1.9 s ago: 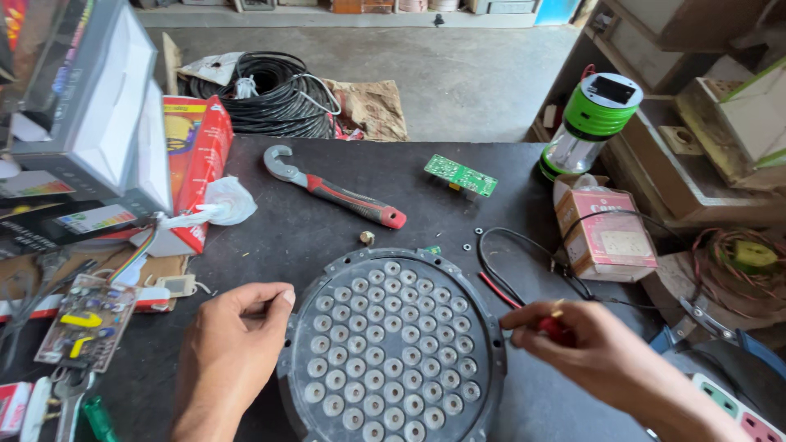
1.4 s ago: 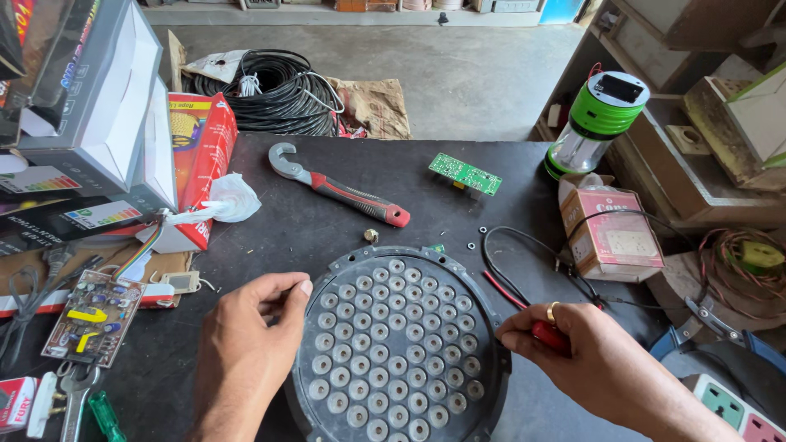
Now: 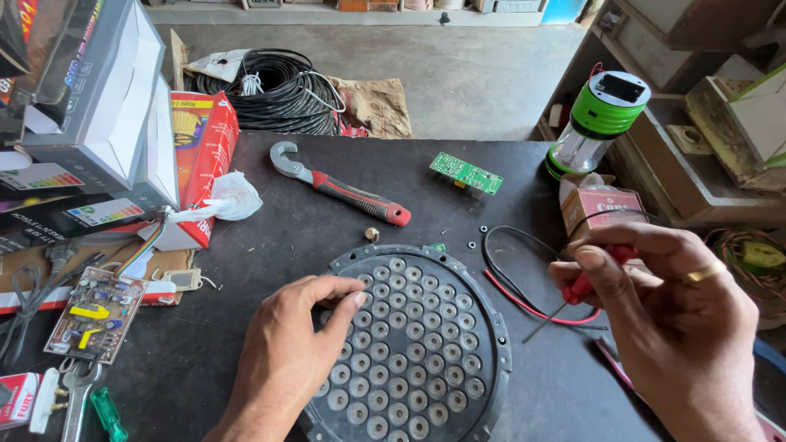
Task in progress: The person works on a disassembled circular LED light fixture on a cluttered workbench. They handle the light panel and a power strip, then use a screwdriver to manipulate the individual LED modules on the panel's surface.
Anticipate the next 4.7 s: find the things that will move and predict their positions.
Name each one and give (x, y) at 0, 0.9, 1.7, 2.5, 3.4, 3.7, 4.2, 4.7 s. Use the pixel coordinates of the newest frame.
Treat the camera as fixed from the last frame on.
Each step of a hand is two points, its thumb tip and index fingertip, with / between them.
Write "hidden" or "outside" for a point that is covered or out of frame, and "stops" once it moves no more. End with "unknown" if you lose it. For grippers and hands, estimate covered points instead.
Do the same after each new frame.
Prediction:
red-handled screwdriver: (577, 290) (555, 295) (562, 287) (551, 295) (547, 302) (532, 305) (544, 316) (537, 314)
right hand: (595, 264)/(601, 239) (565, 274)/(574, 252) (571, 263)/(584, 246) (563, 281)/(571, 256) (560, 291)/(567, 264) (554, 299)/(542, 251) (540, 309)/(535, 257) (545, 305)/(541, 253)

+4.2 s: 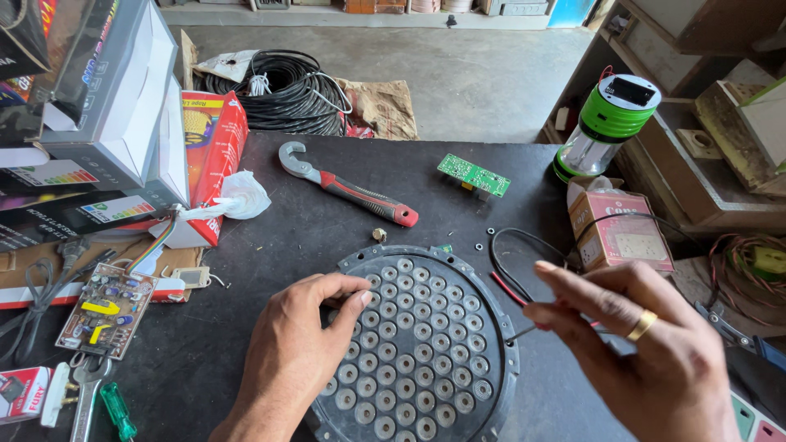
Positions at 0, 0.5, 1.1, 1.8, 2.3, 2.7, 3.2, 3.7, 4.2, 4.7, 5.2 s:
round gray LED light panel: (404, 345) (403, 347) (406, 345) (405, 345) (408, 348) (406, 347) (405, 346) (406, 346) (405, 305) (392, 340) (388, 335)
red-handled screwdriver: (553, 319) (545, 317) (540, 314) (536, 313) (552, 308) (560, 304) (540, 317) (539, 313) (546, 315) (547, 316) (538, 325)
left hand: (368, 292)/(361, 284) (366, 293)/(361, 283) (366, 293)/(364, 280) (366, 293)/(362, 282) (369, 294)/(365, 281) (366, 295)/(362, 282) (369, 292)/(363, 282) (364, 289)/(362, 275) (478, 355)/(473, 339) (511, 380)/(497, 370) (507, 377)/(499, 366)
right hand: (548, 312)/(544, 259) (554, 308)/(550, 256) (553, 308)/(537, 255) (548, 308)/(536, 253) (563, 295)/(561, 238) (553, 306)/(552, 249) (555, 311)/(546, 254) (557, 309)/(545, 253) (562, 309)/(552, 251) (557, 308)/(551, 252) (552, 312)/(543, 260)

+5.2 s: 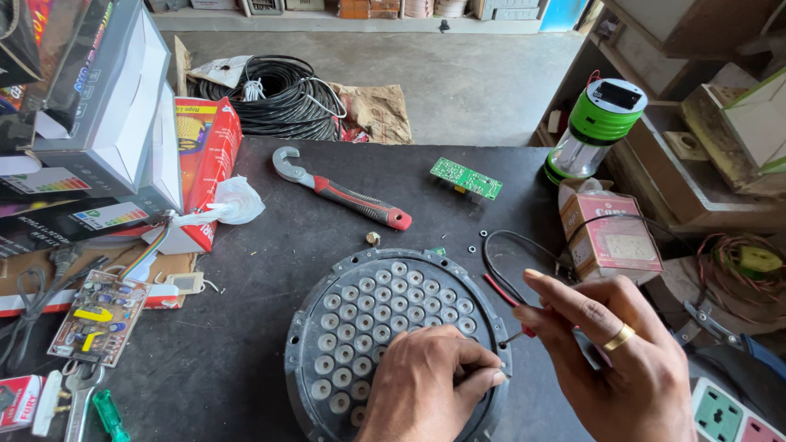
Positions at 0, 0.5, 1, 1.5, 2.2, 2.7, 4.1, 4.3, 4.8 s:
round gray LED light panel: (383, 339) (383, 341) (383, 341) (406, 357) (410, 349) (411, 347) (475, 335) (473, 334) (466, 343)
red-handled screwdriver: (531, 328) (537, 323) (528, 325) (537, 315) (567, 308) (588, 286) (454, 390) (448, 393) (467, 389)
left hand: (502, 379)/(493, 369) (504, 380)/(493, 369) (503, 381)/(492, 371) (349, 291)/(346, 273) (309, 330)/(299, 333) (303, 316)/(299, 326) (398, 399)/(376, 419) stops
right hand: (544, 314)/(535, 263) (549, 305)/(543, 259) (532, 311)/(533, 264) (558, 315)/(555, 257) (578, 288)/(590, 247) (559, 298)/(560, 261) (471, 371)/(486, 350) (459, 381)/(479, 357) (462, 406)/(464, 359)

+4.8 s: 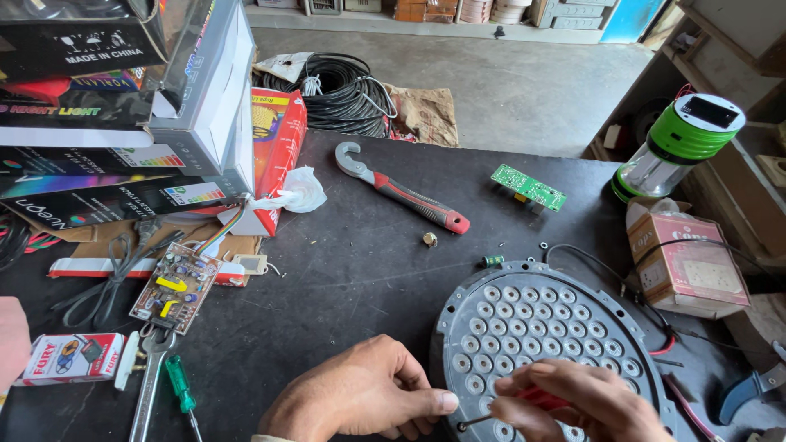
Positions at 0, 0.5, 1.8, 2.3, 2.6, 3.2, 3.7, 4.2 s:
red-handled screwdriver: (526, 400) (527, 390) (572, 349) (575, 348) (568, 343) (544, 363) (531, 373) (520, 424)
left hand: (454, 404)/(427, 419) (450, 441)/(440, 413) (472, 369)/(465, 368) (471, 371)/(466, 370) (469, 358)/(469, 363) (464, 403)/(465, 391) (457, 428)/(456, 413) (462, 410)/(462, 409)
right hand: (518, 417)/(525, 369) (541, 369)/(572, 349) (624, 317)/(653, 311) (630, 321)/(661, 313) (615, 328)/(635, 285) (565, 350)/(579, 306) (552, 356)/(558, 313) (489, 426)/(476, 405)

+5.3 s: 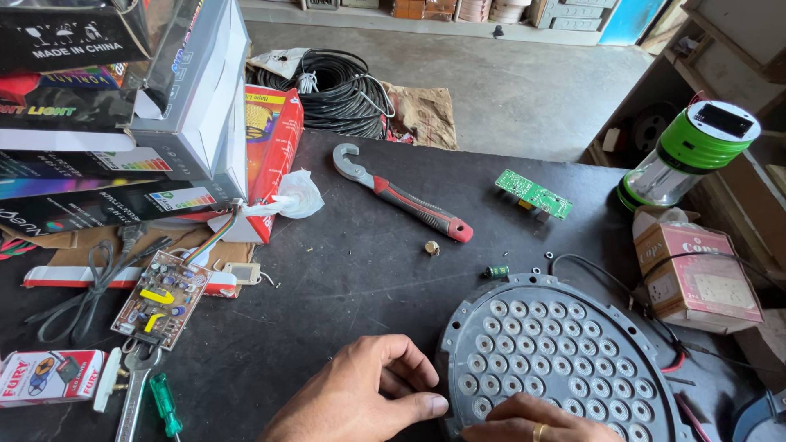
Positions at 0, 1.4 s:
left hand: (444, 408)/(428, 390) outside/(427, 406)
right hand: (494, 424)/(474, 403) outside/(481, 408)

